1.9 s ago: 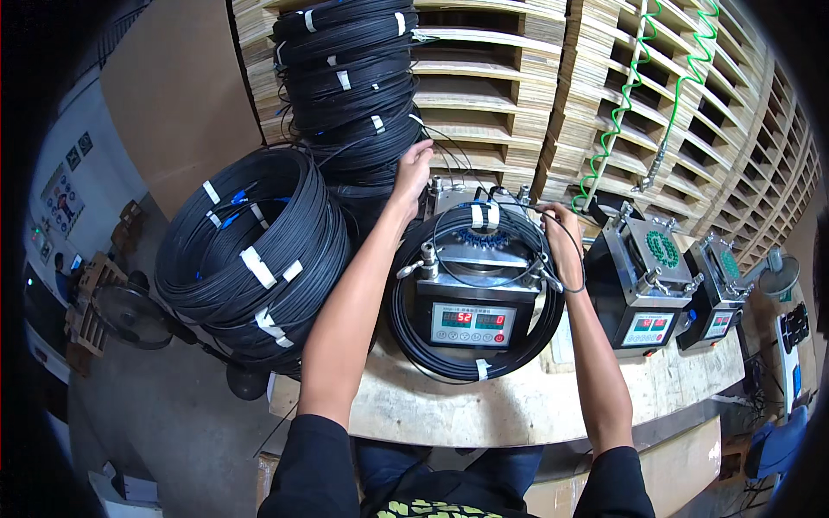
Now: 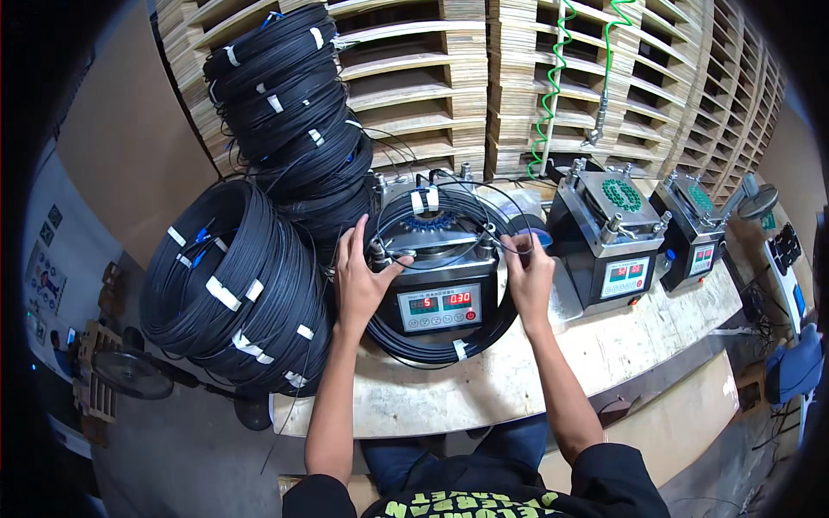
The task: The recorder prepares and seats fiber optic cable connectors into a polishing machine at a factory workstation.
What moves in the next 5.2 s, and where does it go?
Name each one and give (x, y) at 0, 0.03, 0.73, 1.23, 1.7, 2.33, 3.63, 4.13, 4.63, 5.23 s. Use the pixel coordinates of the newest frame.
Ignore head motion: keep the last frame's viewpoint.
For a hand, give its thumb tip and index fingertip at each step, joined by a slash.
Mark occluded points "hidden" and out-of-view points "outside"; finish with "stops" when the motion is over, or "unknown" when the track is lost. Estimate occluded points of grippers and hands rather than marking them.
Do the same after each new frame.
black fiber cable coil with blue connectors: (438, 278) (438, 278) (438, 278) (438, 278) (438, 278) (455, 278) (447, 279) (452, 282) (443, 281) (443, 275)
left hand: (417, 258)/(370, 216) (417, 258)/(371, 216) (419, 258)/(372, 216) (421, 259)/(374, 218) (423, 258)/(376, 218) (422, 261)/(378, 220) (397, 177)/(402, 161) (444, 187)/(440, 183) (426, 185)/(433, 177) (431, 179)/(423, 174)
right hand: (517, 235)/(521, 240) (511, 243)/(516, 249) (510, 256)/(527, 237) (472, 264)/(475, 257) (522, 267)/(513, 270) (453, 187)/(448, 180) (455, 183)/(461, 176) (463, 185)/(459, 176) (458, 184)/(454, 180) (458, 172)/(472, 172)

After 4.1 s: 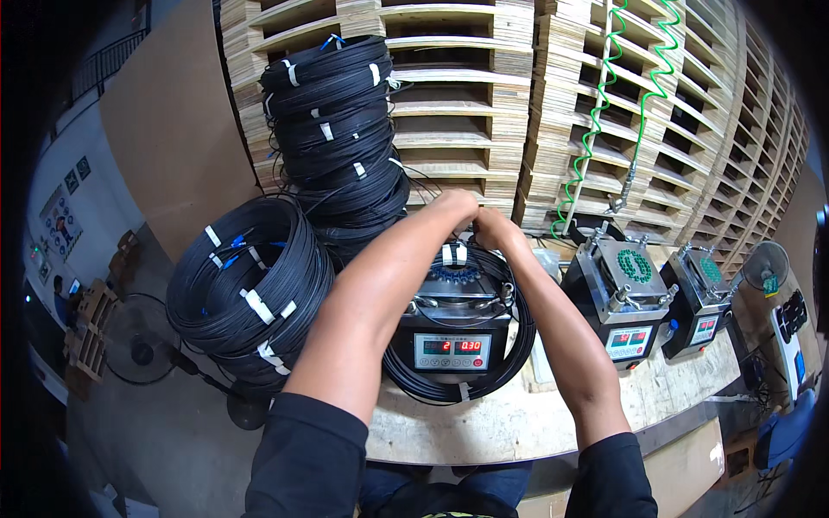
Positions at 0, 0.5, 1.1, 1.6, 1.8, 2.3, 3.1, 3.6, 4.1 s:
black fiber cable coil with blue connectors: (456, 326) (448, 325) (449, 321) (445, 328) (447, 328) (448, 327) (447, 324) (451, 325) (442, 413)
left hand: (460, 238)/(457, 233) (444, 232)/(451, 225) (449, 229)/(443, 222) (398, 295)/(391, 291) (398, 295)/(388, 281) (385, 296)/(388, 278) (378, 311)/(375, 286) (373, 302)/(371, 275) (379, 386)/(359, 353)
right hand: (478, 236)/(476, 228) (474, 235)/(470, 231) (475, 225)/(489, 227) (503, 296)/(511, 290) (515, 294)/(512, 284) (520, 298)/(520, 282) (516, 317)/(530, 289) (528, 311)/(543, 282) (523, 397)/(541, 359)

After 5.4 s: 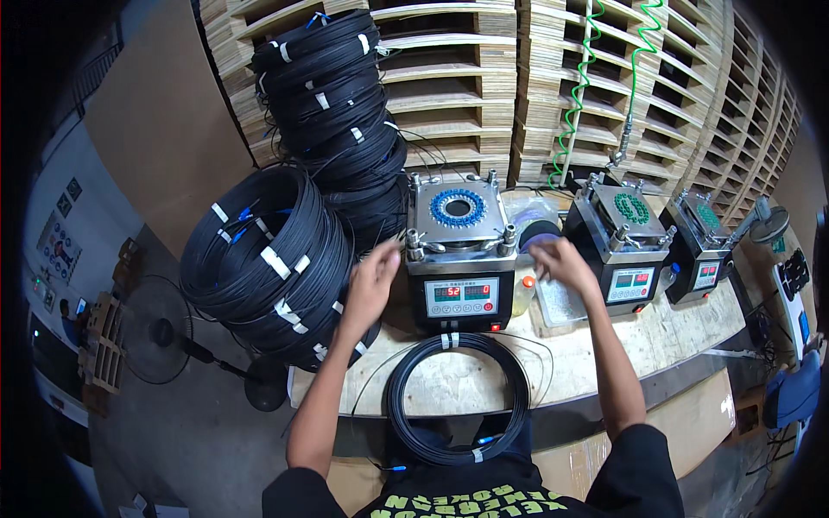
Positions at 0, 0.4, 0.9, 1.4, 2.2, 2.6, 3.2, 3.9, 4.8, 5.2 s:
square metal polishing plate with blue connector ring: (457, 208) (467, 206) (424, 175) (420, 169) (413, 167) (417, 163) (424, 162) (410, 162) stops
metal spray gun on green coiled hose: (615, 159) (615, 159) (615, 159) (615, 159) (615, 159) (615, 159) (624, 162) (579, 153) (488, 189) (478, 192)
left hand: (401, 256)/(400, 243) (443, 213)/(431, 199) (410, 196)/(408, 192) (407, 206)/(400, 212) (399, 187)/(373, 165) (407, 189)/(369, 162) (409, 193)/(382, 162) stops
right hand: (533, 251)/(532, 248) (499, 201)/(504, 210) (452, 135)/(453, 150) (459, 153)/(461, 152) (485, 188)/(487, 188) (511, 185)/(507, 183) (622, 152)/(637, 142) (575, 149)/(576, 132) (503, 177)/(506, 158) (492, 183)/(495, 165)

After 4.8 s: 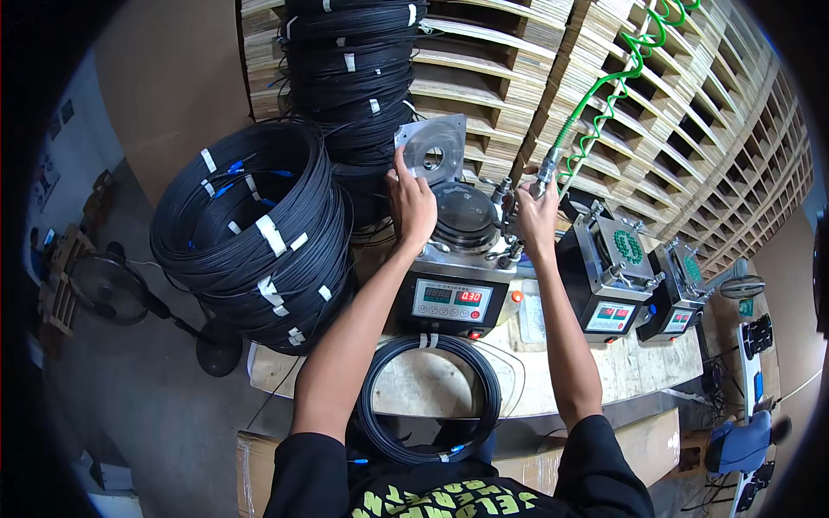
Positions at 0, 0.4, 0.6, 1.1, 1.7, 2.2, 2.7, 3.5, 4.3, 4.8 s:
metal spray gun on green coiled hose: (525, 205) (515, 205) (502, 204) (498, 195) (496, 165) (529, 201) (533, 276) (574, 253) (560, 221) (526, 210)
left hand: (419, 175)/(402, 145) (418, 175)/(401, 147) (416, 176)/(401, 147) (418, 182)/(401, 147) (414, 183)/(404, 161) (427, 180)/(429, 154) (423, 175)/(422, 153) (451, 232)/(466, 217) (452, 194)/(466, 167) (445, 189)/(452, 165)
right hand: (524, 190)/(532, 172) (512, 193)/(519, 175) (498, 195)/(506, 177) (502, 181)/(513, 168) (509, 154)/(526, 147) (528, 184)/(537, 174) (522, 254)/(531, 239) (567, 231)/(575, 219) (543, 195)/(550, 186) (510, 194)/(518, 186)

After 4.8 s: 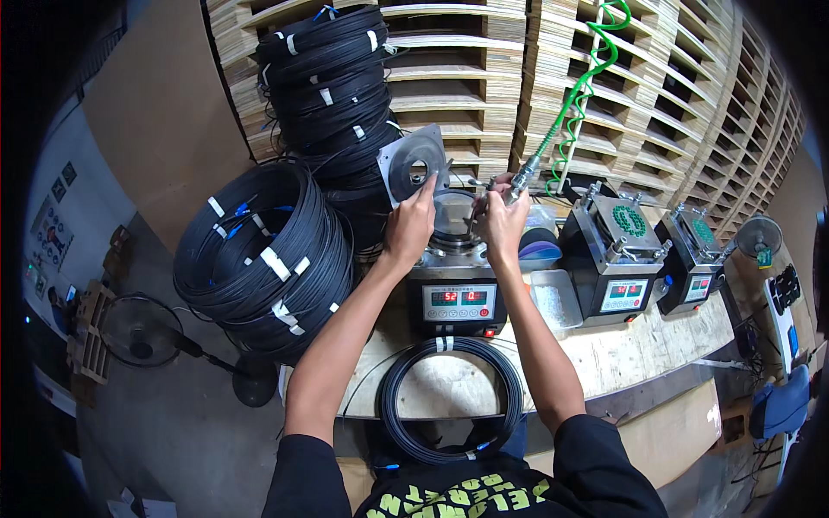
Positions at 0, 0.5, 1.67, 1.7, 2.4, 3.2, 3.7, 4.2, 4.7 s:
metal spray gun on green coiled hose: (492, 203) (547, 213) (611, 191) (615, 187) (619, 189) (609, 168) stops
small squeeze bottle with orange cap: (519, 301) (519, 301) (519, 301) (519, 301) (519, 301) (537, 246) (482, 212) (455, 188) (453, 212)
left hand: (434, 199)/(436, 174) (440, 233)/(462, 224) (407, 188)/(402, 173) (401, 187)/(393, 172) (404, 199)/(388, 178) (408, 200)/(393, 179) (415, 201)/(398, 180) stops
right hand: (495, 191)/(501, 182) (550, 190)/(557, 180) (600, 178)/(603, 180) (604, 175)/(608, 178) (624, 186)/(622, 169) (529, 252)/(547, 231) (502, 228)/(482, 199) (475, 200)/(464, 180) (476, 225)/(457, 203)

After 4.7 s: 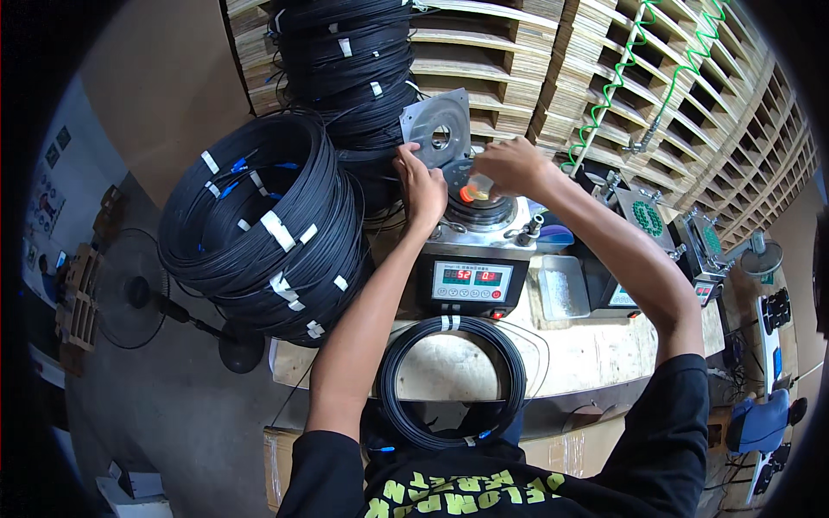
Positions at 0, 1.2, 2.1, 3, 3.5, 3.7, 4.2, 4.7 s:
square metal polishing plate with blue connector ring: (438, 132) (441, 130) (444, 136) (481, 177) (477, 188) stops
small squeeze bottle with orange cap: (479, 185) (540, 279) hidden (531, 290) stops
left hand: (435, 170)/(417, 145) (425, 161)/(397, 145) (432, 178)/(429, 182) (450, 178)/(436, 159) (448, 187)/(434, 169) (449, 189)/(433, 167) (436, 131)/(422, 119) (474, 146)/(467, 121)
right hand: (498, 201)/(481, 175) (529, 291)/(543, 266) (433, 89)/(441, 102) (524, 178)/(523, 162) (517, 192)/(519, 178) (516, 194)/(518, 182) (515, 155)/(515, 134) (510, 164)/(501, 141)

